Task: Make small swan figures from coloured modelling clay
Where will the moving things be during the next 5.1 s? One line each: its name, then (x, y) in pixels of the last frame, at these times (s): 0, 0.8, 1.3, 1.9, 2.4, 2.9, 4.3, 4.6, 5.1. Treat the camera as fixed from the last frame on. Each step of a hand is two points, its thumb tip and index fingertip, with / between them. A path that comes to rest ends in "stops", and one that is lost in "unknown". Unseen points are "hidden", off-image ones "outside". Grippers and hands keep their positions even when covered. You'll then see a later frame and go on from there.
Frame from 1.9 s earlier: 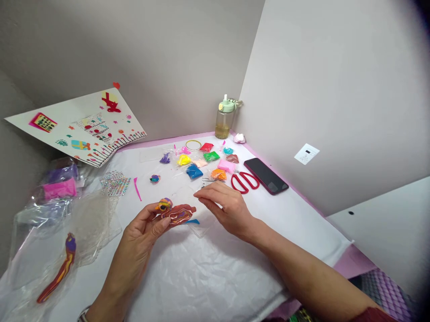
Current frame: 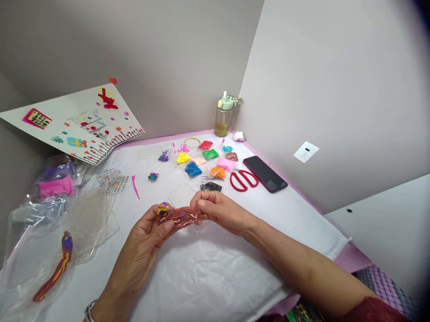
left hand: (174, 217)/(172, 211) (174, 213)/(171, 203) (178, 217)/(173, 208) (170, 212)/(168, 202) (173, 213)/(169, 202) (174, 215)/(172, 204) (174, 215)/(172, 206) stops
right hand: (194, 204)/(195, 213) (192, 207)/(191, 211) (193, 204)/(194, 216) (194, 209)/(188, 207) (193, 209)/(191, 210) (193, 211)/(192, 211) (194, 214)/(193, 213) (195, 211)/(193, 210) (197, 207)/(194, 209)

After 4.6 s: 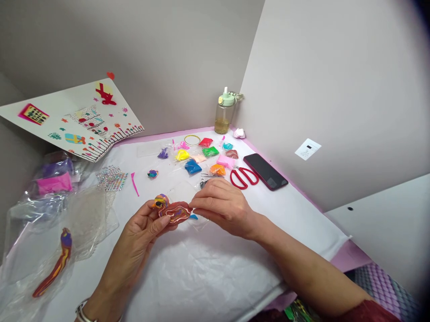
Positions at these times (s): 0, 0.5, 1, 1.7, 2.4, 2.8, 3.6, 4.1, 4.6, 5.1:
left hand: (172, 212)/(170, 204) (173, 213)/(170, 206) (175, 213)/(172, 210) (173, 216)/(172, 211) (172, 216)/(171, 209) (175, 217)/(173, 209) (178, 216)/(175, 208) (178, 216)/(176, 209) (173, 208)/(165, 195) (179, 212)/(171, 198)
right hand: (194, 208)/(192, 207) (196, 205)/(193, 207) (193, 217)/(188, 203) (191, 217)/(188, 210) (196, 196)/(201, 213) (195, 196)/(202, 213) (198, 200)/(203, 212) (195, 199)/(200, 214) (212, 175)/(208, 181) (185, 219)/(182, 190)

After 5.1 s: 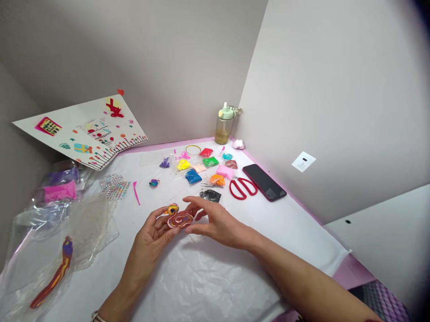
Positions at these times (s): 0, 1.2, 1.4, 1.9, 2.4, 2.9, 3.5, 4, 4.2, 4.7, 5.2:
brown marbled clay swan: (179, 217) (170, 222) stops
packet of orange clay: (217, 180) (216, 182) (207, 183) (191, 216) (186, 223) (214, 189) (196, 206) (187, 227) (186, 230) (221, 182) hidden
small piece of orange clay: hidden hidden hidden hidden hidden (161, 242) (154, 232) (153, 231) (153, 230) (152, 228) hidden
left hand: (179, 222)/(172, 207) (165, 224)/(149, 229) (173, 224)/(171, 221) (176, 226)/(177, 225) (178, 229)/(180, 225) (162, 235)/(162, 250) (170, 220)/(173, 217) (176, 231)/(180, 222) (177, 234)/(178, 235) (156, 221)/(153, 247) (168, 231)/(159, 252)
right hand: (185, 229)/(182, 200) (217, 185)/(213, 177) (205, 187)/(204, 178) (189, 222)/(184, 214) (182, 231)/(180, 224) (209, 187)/(207, 186) (192, 209)/(193, 201) (182, 230)/(177, 224) (181, 236)/(174, 229) (218, 181)/(216, 179) (206, 188)/(203, 188)

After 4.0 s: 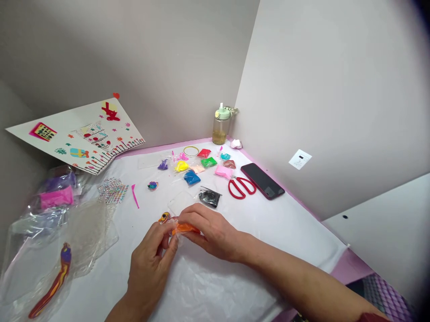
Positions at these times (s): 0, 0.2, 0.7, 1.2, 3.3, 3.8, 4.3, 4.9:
packet of orange clay: (186, 229) (185, 232) (220, 182) hidden (219, 186) stops
small piece of orange clay: (153, 233) (152, 233) (151, 231) hidden hidden (130, 282) (151, 263) (167, 249)
left hand: (176, 233)/(180, 223) (177, 236)/(178, 237) (155, 224)/(153, 250) (167, 233)/(159, 255) unknown
right hand: (182, 232)/(176, 226) (180, 238)/(174, 231) (216, 181)/(215, 179) (204, 189)/(201, 189) unknown

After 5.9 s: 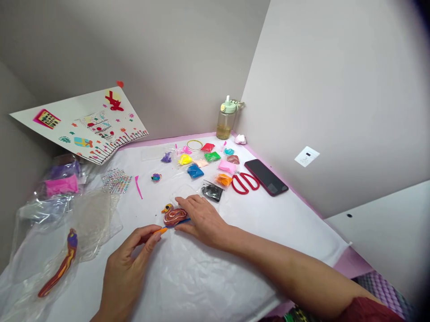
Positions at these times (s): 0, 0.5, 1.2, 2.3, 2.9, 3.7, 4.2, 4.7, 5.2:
brown marbled clay swan: (175, 216) (172, 214) (169, 227) (173, 221) (174, 219) (171, 223) (170, 226) (171, 229) (173, 219)
small piece of orange clay: (163, 231) (161, 236) (161, 258) (159, 247) (176, 240) (169, 238) (169, 240) (173, 240) (167, 233)
left hand: (160, 233)/(159, 230) (161, 237)/(158, 236) (168, 236)/(169, 235) (160, 232)/(157, 229) (171, 246)/(173, 240) (166, 241)/(153, 229) (167, 238)/(153, 226) (165, 236)/(156, 224) (170, 238)/(167, 227)
right hand: (175, 229)/(174, 202) (177, 227)/(175, 200) (171, 250)/(166, 208) (175, 237)/(174, 200) (176, 231)/(176, 202) (171, 245)/(170, 206) (170, 250)/(171, 222) (171, 248)/(169, 226) (175, 228)/(174, 214)

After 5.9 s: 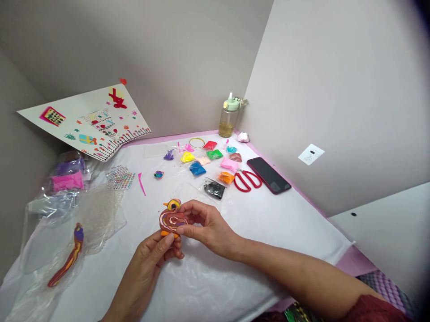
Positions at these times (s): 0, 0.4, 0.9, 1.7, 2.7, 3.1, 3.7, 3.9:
left hand: (175, 231)/(183, 240) (176, 235)/(176, 235) (168, 234)/(163, 225) (167, 236)/(167, 230) (173, 238)/(166, 236) (169, 238)/(164, 232) (166, 242)/(160, 235) (165, 243)/(162, 235)
right hand: (174, 231)/(176, 218) (174, 231)/(177, 215) (175, 229)/(179, 214) (173, 232)/(178, 216) (173, 241)/(181, 217) (174, 238)/(184, 219) (175, 247)/(181, 221) (176, 246)/(180, 221)

